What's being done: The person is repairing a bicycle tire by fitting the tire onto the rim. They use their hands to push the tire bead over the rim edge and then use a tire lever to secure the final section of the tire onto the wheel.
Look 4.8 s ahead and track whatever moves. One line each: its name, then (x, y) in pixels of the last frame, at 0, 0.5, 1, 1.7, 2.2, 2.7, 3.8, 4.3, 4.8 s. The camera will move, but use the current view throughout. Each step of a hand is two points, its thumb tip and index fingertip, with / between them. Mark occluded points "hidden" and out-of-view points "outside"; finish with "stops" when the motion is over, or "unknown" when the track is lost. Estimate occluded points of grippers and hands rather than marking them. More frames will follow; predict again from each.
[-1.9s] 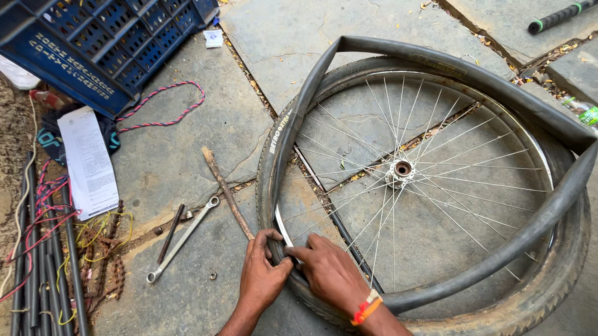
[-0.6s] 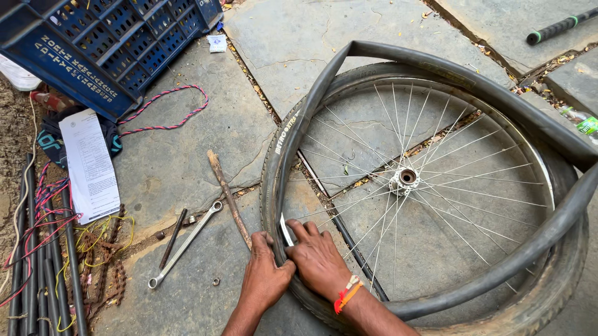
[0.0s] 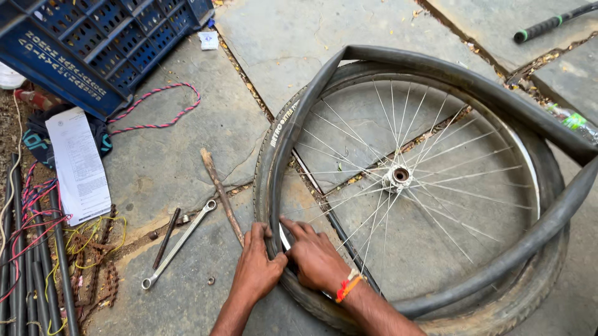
black rubber inner tube: (286, 140) (290, 140) (283, 161) (282, 155) (282, 156) (278, 157) (275, 154) (275, 151) (269, 156)
left hand: (281, 254)/(266, 228) (293, 263)/(291, 256) (343, 310)/(333, 308) (347, 310)/(340, 301) (353, 318)/(348, 308) (359, 306)/(357, 305) (321, 268)/(328, 265) (352, 312)/(351, 305) (340, 322)/(340, 315)
right hand: (305, 266)/(293, 262) (308, 276)/(315, 267) outside/(381, 333) outside outside outside outside outside/(371, 333) outside

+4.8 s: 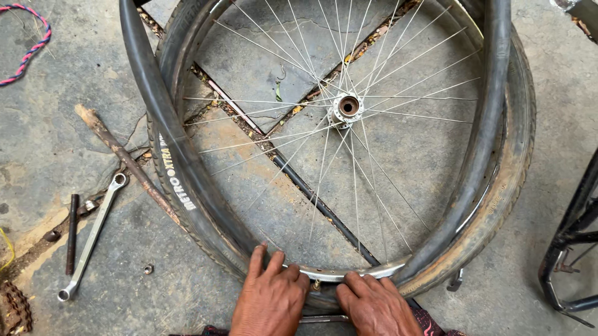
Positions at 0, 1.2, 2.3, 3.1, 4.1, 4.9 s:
spoked bicycle wheel with tire: (348, 107) (353, 78) (355, 78) (353, 74) (347, 79) (349, 83)
black rubber inner tube: (162, 107) (160, 96) (149, 89) (145, 84) (134, 89) (155, 96)
left hand: (298, 289)/(298, 278) (314, 280)/(322, 268) (302, 254)/(316, 250) (314, 257)/(313, 242) (301, 267)/(302, 267) (291, 281)/(301, 262)
right hand: (351, 304)/(346, 291) (372, 287)/(359, 269) (351, 308)/(343, 269) (350, 322)/(339, 274) (325, 301)/(323, 274) (321, 300)/(319, 266)

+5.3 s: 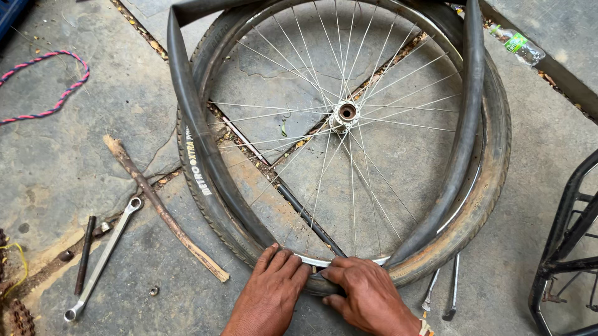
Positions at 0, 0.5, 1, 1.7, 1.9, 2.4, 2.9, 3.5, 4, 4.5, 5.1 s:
black rubber inner tube: (193, 117) (191, 117) (191, 113) (195, 118) (197, 115) (187, 114) (193, 112) (191, 118) (184, 157) (194, 135) (193, 134)
left hand: (294, 281)/(302, 266) (292, 294)/(303, 273) (301, 304)/(301, 276) (298, 302)/(309, 280) (295, 297)/(309, 281) (292, 312)/(310, 278) (302, 297)/(306, 278) (304, 303)/(316, 280) (357, 300)/(364, 261) (344, 263)/(353, 259) (351, 271)/(351, 254)
right hand: (326, 304)/(324, 273) (325, 308)/(323, 277) (328, 298)/(332, 282) (324, 311)/(327, 278) (323, 312)/(326, 276) (328, 308)/(327, 274) (330, 313)/(329, 283) (345, 297)/(338, 283) (401, 262)/(398, 252) (377, 283)/(372, 271) (372, 282)/(366, 270)

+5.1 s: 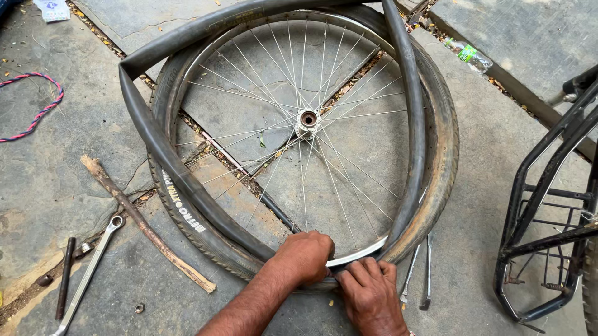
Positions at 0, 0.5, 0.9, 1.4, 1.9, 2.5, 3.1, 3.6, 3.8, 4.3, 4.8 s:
black rubber inner tube: (159, 149) (155, 145) (154, 143) (154, 147) (159, 147) (157, 140) (155, 137) (167, 142) (164, 144) (162, 147) (157, 144)
metal tire lever: (428, 271) (428, 271) (428, 271) (428, 271) (428, 271) (428, 271) (428, 271) (438, 253) (456, 241) (357, 256) (336, 252)
left hand: (325, 275)/(325, 258) (315, 277)/(324, 263) (313, 268)/(323, 265) (321, 275)/(323, 265) (310, 269)/(317, 265) (318, 274)/(316, 263) (318, 277)/(318, 268) (321, 267)/(323, 257) (321, 268)/(323, 259) (319, 275)/(320, 262) (318, 274)/(319, 260)
right hand: (344, 283)/(338, 272) (338, 297)/(333, 271) (348, 293)/(333, 271) (349, 293)/(344, 285) (347, 291)/(338, 277) (348, 287)/(338, 275) (402, 250)/(407, 237) (443, 265)/(445, 254) (459, 257)/(464, 233) (386, 241)/(360, 245) (346, 238)/(337, 249)

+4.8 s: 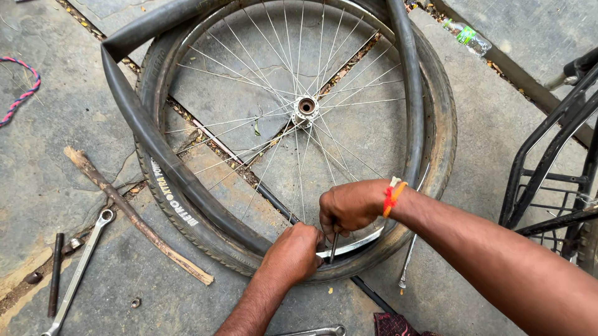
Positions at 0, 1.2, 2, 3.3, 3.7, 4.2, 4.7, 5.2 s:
black rubber inner tube: (148, 133) (149, 130) (159, 135) (166, 115) (171, 110) (167, 110) (166, 107) (165, 105)
metal tire lever: (335, 243) hidden hidden (428, 272) (437, 283) (454, 304) stops
left hand: (315, 264)/(316, 250) (309, 266)/(324, 257) (323, 243)/(317, 238) (276, 239)/(275, 234) (258, 236)/(257, 232) stops
right hand: (344, 228)/(334, 238) (356, 280)/(350, 274) (384, 249)/(358, 240) (458, 255)/(432, 256) (370, 264)/(366, 239) (337, 269)/(325, 252) (337, 288)/(334, 258) (368, 283)/(354, 243)

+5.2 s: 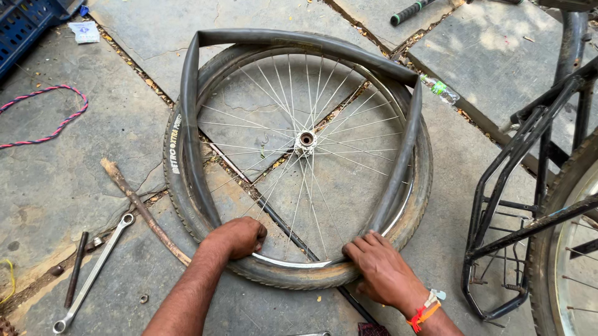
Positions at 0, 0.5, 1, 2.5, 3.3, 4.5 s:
black rubber inner tube: (190, 131) (192, 131) (187, 133) (185, 135) (184, 131) (187, 196)
left hand: (259, 249)/(257, 247) (259, 249)/(257, 245) (258, 249)/(257, 246) (257, 250)/(254, 248) (256, 249)/(253, 247) (353, 242)/(344, 236)
right hand: (359, 291)/(346, 253) (358, 276)/(347, 259) (349, 279)/(339, 255) (348, 291)/(348, 266) (371, 271)/(366, 260) (363, 243)/(363, 238)

